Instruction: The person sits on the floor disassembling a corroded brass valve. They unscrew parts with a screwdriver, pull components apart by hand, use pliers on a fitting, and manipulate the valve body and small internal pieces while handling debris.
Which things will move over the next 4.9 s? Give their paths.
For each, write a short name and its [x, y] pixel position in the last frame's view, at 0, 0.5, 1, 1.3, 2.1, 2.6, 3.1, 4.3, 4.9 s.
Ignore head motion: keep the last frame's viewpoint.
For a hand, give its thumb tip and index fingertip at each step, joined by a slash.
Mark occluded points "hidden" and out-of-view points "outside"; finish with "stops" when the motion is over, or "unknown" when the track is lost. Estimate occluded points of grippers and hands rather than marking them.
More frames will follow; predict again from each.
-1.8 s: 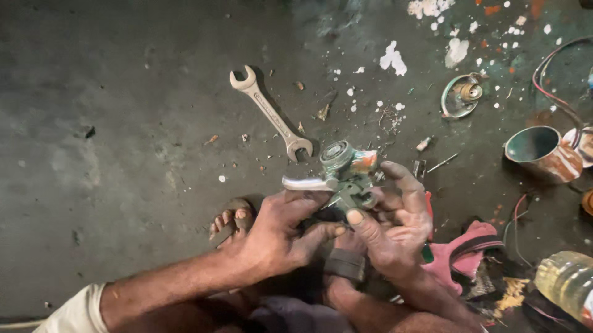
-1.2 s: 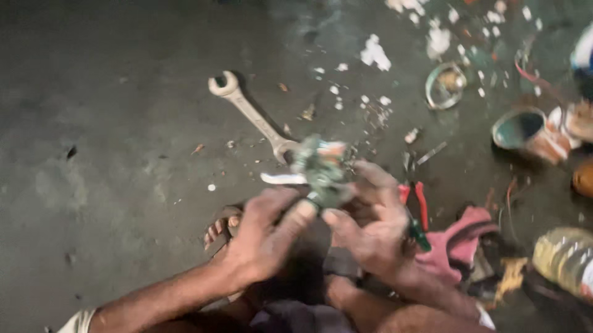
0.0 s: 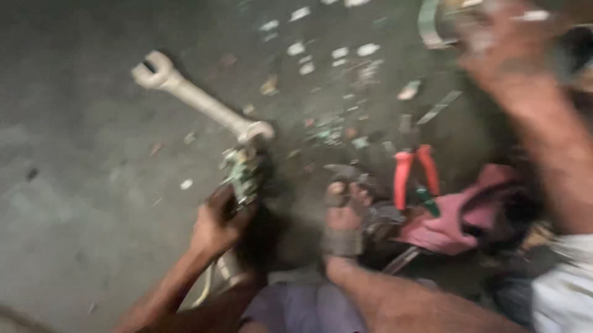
paint-stained green metal valve body (spray gun): [243, 173] [242, 174] [244, 179] [240, 182] [218, 222] [218, 222] [218, 222] [218, 222] [234, 219]
small thin metal screw pin: hidden hidden hidden hidden [283, 241] [273, 241] [272, 240] [270, 241] [294, 233]
left hand: [250, 207]/[240, 199] [251, 213]/[235, 197] [245, 222]/[230, 203] [241, 230]/[225, 206] [266, 260]/[261, 252] [259, 255]/[255, 246] [257, 261]/[252, 247] [263, 257]/[250, 250] [222, 262]/[214, 220]
right hand: [465, 55]/[467, 22] [445, 45]/[450, 42] [464, 43]/[451, 31] [468, 34]/[467, 18] [304, 239]/[299, 223] [293, 246]/[283, 228] [283, 232]/[278, 228] [283, 225]/[275, 221] [302, 232]/[301, 226]

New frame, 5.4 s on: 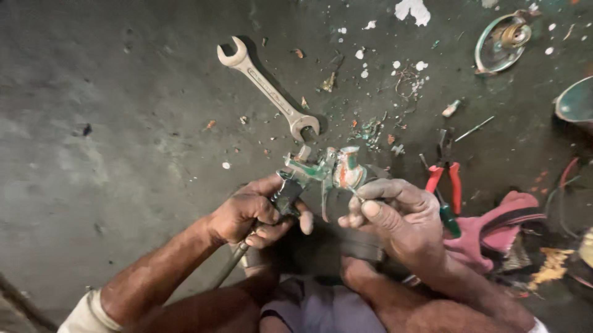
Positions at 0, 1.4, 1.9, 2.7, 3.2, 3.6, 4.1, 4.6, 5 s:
paint-stained green metal valve body (spray gun): [320, 173] [313, 165] [320, 168] [317, 153] [316, 161] [311, 165] [313, 164] [320, 172] [322, 174]
small thin metal screw pin: [357, 193] [336, 181] [343, 166] [342, 176] [338, 176] [332, 179] [337, 181] [339, 187] [347, 186]
left hand: [272, 216]/[307, 195] [279, 230]/[298, 215] [296, 228]/[305, 164] [276, 181]/[319, 207] [272, 187]/[323, 198] [267, 193]/[315, 224] [272, 192]/[319, 225] [279, 192]/[316, 221] [299, 203]/[304, 174]
right hand: [373, 208]/[364, 197] [342, 190]/[348, 180] [351, 172]/[352, 169] [351, 196]/[349, 177] [346, 186]/[355, 172] [339, 191]/[349, 177] [342, 190]/[352, 176] [343, 196]/[353, 189] [357, 190]/[363, 179]

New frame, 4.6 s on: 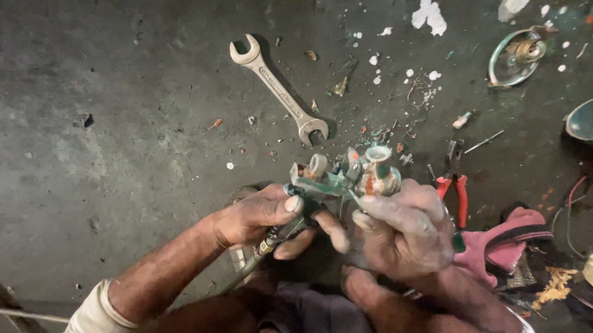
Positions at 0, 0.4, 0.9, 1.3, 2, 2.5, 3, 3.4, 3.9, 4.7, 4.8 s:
paint-stained green metal valve body (spray gun): [341, 180] [339, 181] [343, 183] [344, 179] [370, 189] [367, 188] [364, 190] stops
small thin metal screw pin: [356, 198] [366, 198] [362, 196] [440, 211] hidden hidden hidden hidden hidden hidden hidden
left hand: [290, 201]/[327, 234] [310, 214]/[314, 182] [312, 186]/[332, 178] [314, 186]/[332, 184] [345, 192]/[357, 189] [340, 191]/[351, 189] [333, 191]/[352, 188] [334, 193]/[354, 191] [333, 192]/[348, 198] stops
right hand: [359, 208]/[373, 202] [377, 203]/[385, 191] [370, 209]/[382, 195] [446, 200]/[425, 206] [381, 204]/[374, 192] [379, 206]/[366, 194] [371, 206]/[367, 189] [360, 227]/[347, 205] [357, 223]/[347, 206] [353, 223]/[347, 209] [352, 223]/[344, 209]

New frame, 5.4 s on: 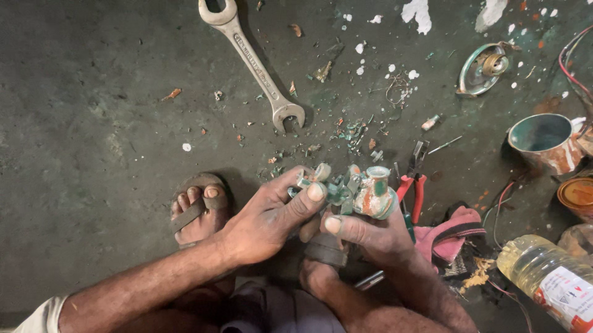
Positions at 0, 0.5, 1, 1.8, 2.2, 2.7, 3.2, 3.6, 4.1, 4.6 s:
paint-stained green metal valve body (spray gun): [346, 191] [316, 164] [323, 158] [314, 157] [314, 156] [311, 155] [309, 160] [315, 167] [319, 165] [311, 165]
small thin metal screw pin: hidden hidden [359, 198] [329, 174] [329, 173] [326, 173] [326, 177] hidden hidden hidden
left hand: [319, 190]/[328, 200] [298, 170]/[304, 176] [305, 174]/[306, 172] [305, 180]/[297, 161] [306, 184]/[294, 160] [303, 184]/[290, 159] [306, 191]/[287, 158] [313, 204]/[296, 171] [317, 204]/[301, 168] [307, 199]/[288, 164]
right hand: [333, 224]/[326, 210] [363, 185]/[351, 165] [384, 192]/[371, 191] [337, 191]/[341, 180] [335, 186]/[343, 179] [328, 188]/[343, 178] [330, 181]/[338, 179] [343, 181]/[342, 184] [341, 176]/[340, 196] [338, 192]/[342, 182]

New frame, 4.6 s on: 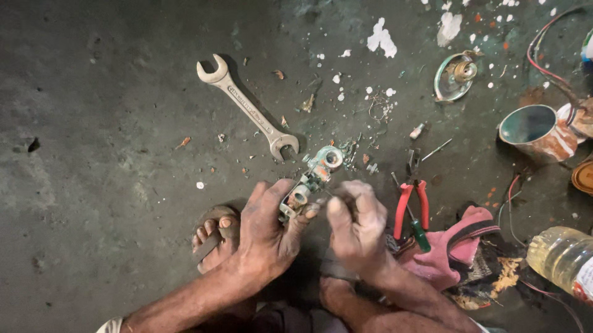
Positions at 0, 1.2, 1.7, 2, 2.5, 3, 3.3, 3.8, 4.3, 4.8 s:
left hand: [314, 212]/[292, 182] [306, 207]/[289, 187] [308, 208]/[290, 186] [308, 204]/[288, 183] [309, 207]/[294, 189] [305, 209]/[286, 187] [311, 210]/[295, 194] [304, 212]/[288, 190] [307, 210]/[290, 190] [310, 209]/[295, 190]
right hand: [340, 201]/[343, 191] [324, 207]/[336, 196] [330, 197]/[331, 201] [325, 192]/[333, 209] [327, 197]/[332, 197] [319, 218]/[334, 200] [326, 203]/[330, 213] [325, 207]/[337, 200] [333, 211]/[339, 206] [331, 204]/[334, 202]

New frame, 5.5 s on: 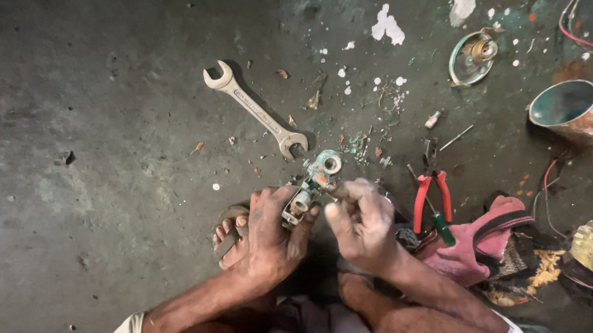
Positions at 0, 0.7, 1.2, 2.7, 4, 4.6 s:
paint-stained green metal valve body (spray gun): [314, 183] [312, 182] [314, 187] [302, 201] [298, 217] [303, 214]
small thin metal screw pin: [331, 196] [329, 195] [329, 197] hidden hidden [314, 222]
left hand: [315, 210]/[299, 189] [311, 211]/[298, 189] [303, 238]/[298, 193] [306, 240]/[284, 214] [309, 261]/[292, 223] [315, 255]/[292, 224]
right hand: [340, 206]/[345, 199] [328, 215]/[340, 200] [340, 200]/[341, 200] [331, 196]/[322, 209] [327, 230]/[330, 228] [320, 220]/[324, 233]

